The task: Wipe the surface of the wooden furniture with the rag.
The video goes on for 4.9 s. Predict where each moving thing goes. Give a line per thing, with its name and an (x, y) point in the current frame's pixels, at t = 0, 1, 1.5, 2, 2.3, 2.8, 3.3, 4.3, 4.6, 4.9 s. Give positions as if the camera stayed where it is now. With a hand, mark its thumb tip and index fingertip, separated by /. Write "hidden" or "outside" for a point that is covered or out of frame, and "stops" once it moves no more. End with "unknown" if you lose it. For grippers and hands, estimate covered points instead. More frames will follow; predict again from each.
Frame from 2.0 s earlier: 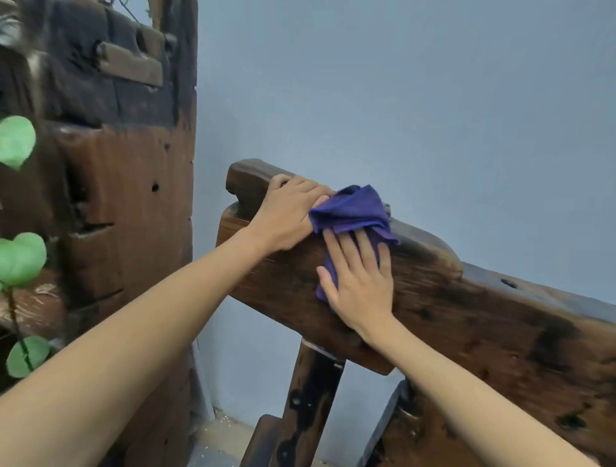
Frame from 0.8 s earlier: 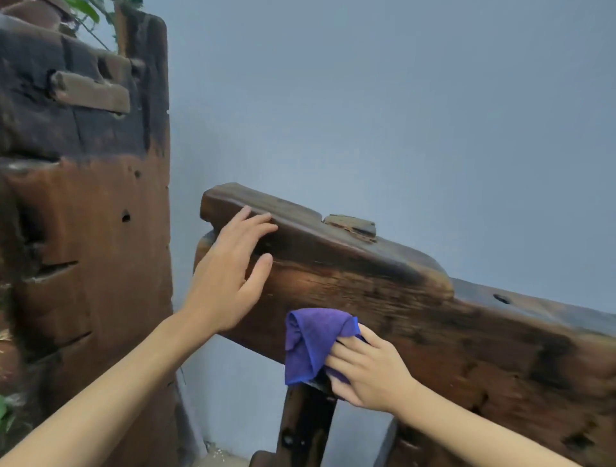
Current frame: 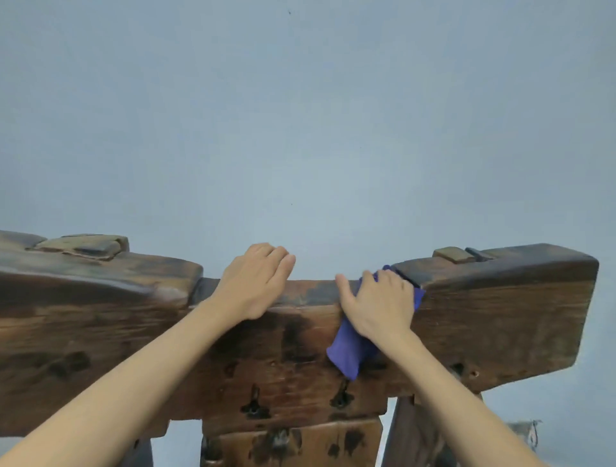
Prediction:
purple rag: (354, 337) (224, 335) (449, 309) (570, 290) (505, 296) (480, 295) (324, 330) (399, 357) (539, 335) (455, 385)
left hand: (283, 261)/(282, 273) (137, 264)/(141, 276) unknown
right hand: (343, 278)/(370, 287) (176, 279)/(203, 284) (477, 305)/(452, 263) (545, 241)/(538, 254) (465, 250)/(456, 255) (433, 254)/(420, 250) (269, 286)/(267, 293) (415, 357)/(405, 342) (541, 335)/(563, 315) (428, 381)/(458, 362)

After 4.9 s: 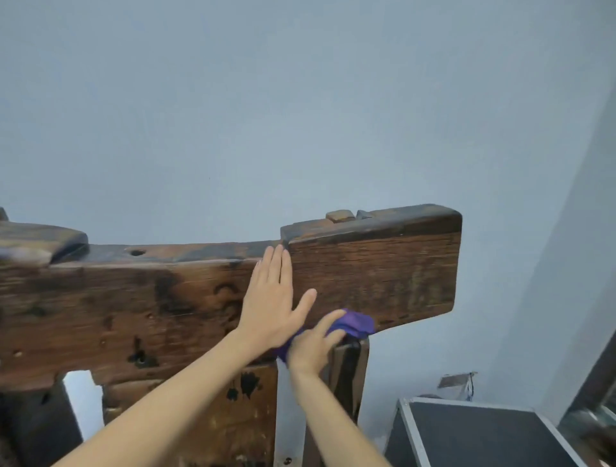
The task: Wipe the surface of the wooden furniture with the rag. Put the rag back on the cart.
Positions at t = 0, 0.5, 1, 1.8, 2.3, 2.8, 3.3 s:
purple rag: (332, 329) outside outside hidden hidden hidden hidden
left hand: (313, 288)/(287, 252) (266, 393)/(267, 388) outside unknown
right hand: (308, 327)/(338, 310) (297, 434)/(300, 388) outside unknown

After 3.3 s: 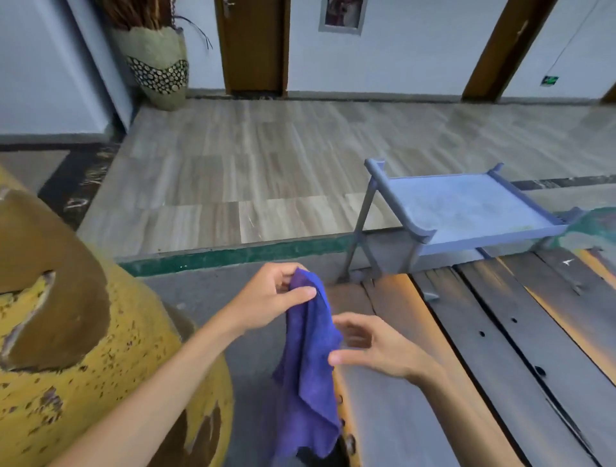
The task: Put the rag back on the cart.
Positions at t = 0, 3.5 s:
purple rag: (308, 366) (368, 199)
left hand: (312, 291)/(314, 292) (399, 205)/(403, 208)
right hand: (329, 354)/(322, 332) (333, 191)/(338, 206)

